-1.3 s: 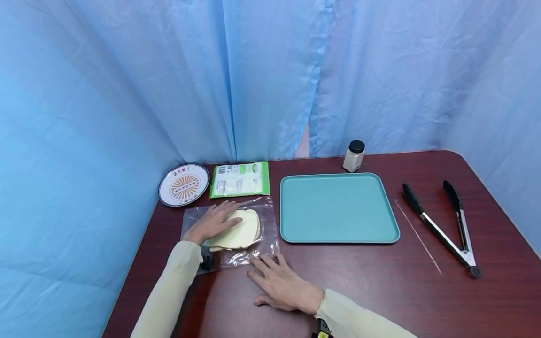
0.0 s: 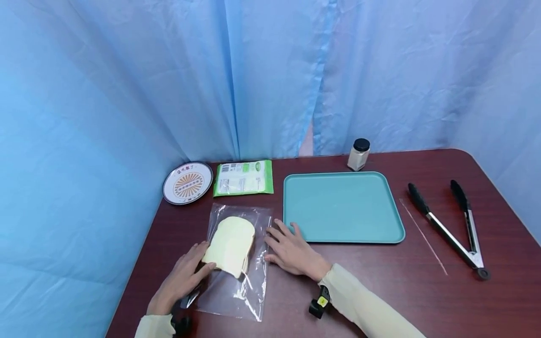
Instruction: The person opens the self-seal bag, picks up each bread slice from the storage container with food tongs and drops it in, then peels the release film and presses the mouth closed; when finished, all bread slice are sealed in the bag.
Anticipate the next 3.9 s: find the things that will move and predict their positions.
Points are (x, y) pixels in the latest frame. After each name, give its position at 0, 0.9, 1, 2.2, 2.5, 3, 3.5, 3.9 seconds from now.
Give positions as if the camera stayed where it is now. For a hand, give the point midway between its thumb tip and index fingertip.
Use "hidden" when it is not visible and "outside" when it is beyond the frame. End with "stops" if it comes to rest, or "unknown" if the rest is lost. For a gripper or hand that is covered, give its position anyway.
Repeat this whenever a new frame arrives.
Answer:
clear self-seal bag with bread slices: (232, 252) (233, 253) (233, 253) (233, 252) (233, 248) (230, 230) (225, 212) (226, 209)
left hand: (217, 250) (204, 221) (206, 218) (213, 219) (210, 214) (197, 204) (185, 193) (187, 190)
right hand: (268, 246) (275, 213) (274, 212) (271, 217) (272, 213) (269, 203) (268, 190) (270, 185)

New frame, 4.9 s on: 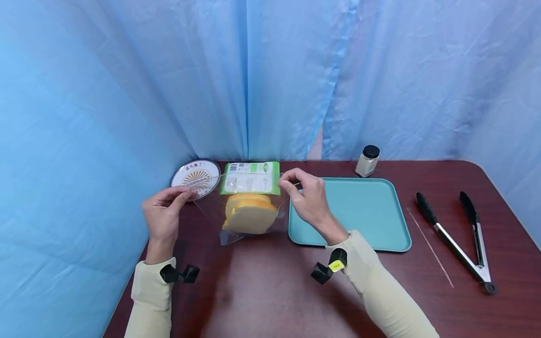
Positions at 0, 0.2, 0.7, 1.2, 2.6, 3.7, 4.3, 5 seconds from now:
clear self-seal bag with bread slices: (246, 209) (246, 211) (239, 228) (224, 263) (244, 253) stops
left hand: (197, 189) (196, 191) (186, 207) (162, 234) (226, 208) (231, 201) (231, 205) (229, 205)
right hand: (283, 181) (283, 184) (279, 202) (265, 243) (284, 211) (280, 202) (284, 205) (286, 206)

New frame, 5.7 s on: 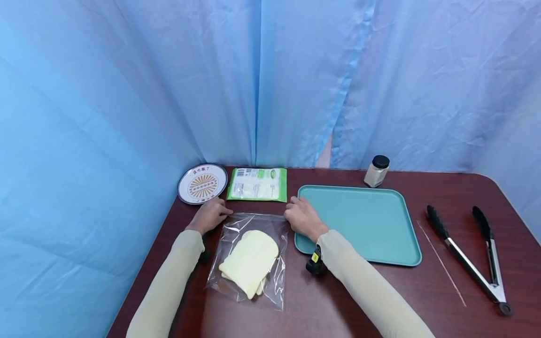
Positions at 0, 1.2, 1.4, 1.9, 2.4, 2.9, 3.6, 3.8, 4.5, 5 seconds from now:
left hand: (235, 213) (232, 216) (234, 215) (239, 213) (249, 221) (248, 226) (240, 225) (239, 225) (234, 224) (233, 222)
right hand: (296, 217) (291, 222) (290, 222) (285, 222) (275, 222) (276, 225) (285, 226) (288, 227) (291, 226) (287, 222)

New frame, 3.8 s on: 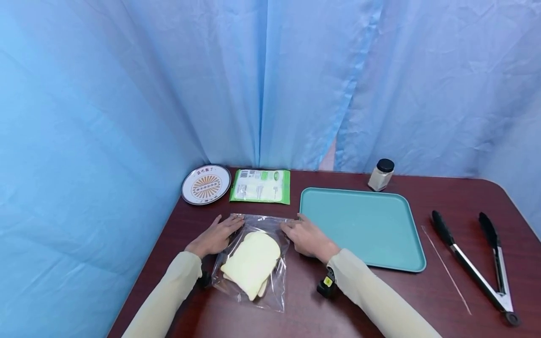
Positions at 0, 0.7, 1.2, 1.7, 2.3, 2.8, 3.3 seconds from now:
left hand: (242, 227) (236, 225) (235, 224) (265, 225) (256, 223) (247, 227) unknown
right hand: (291, 230) (294, 228) (290, 224) (272, 225) (278, 228) (284, 232) (289, 226)

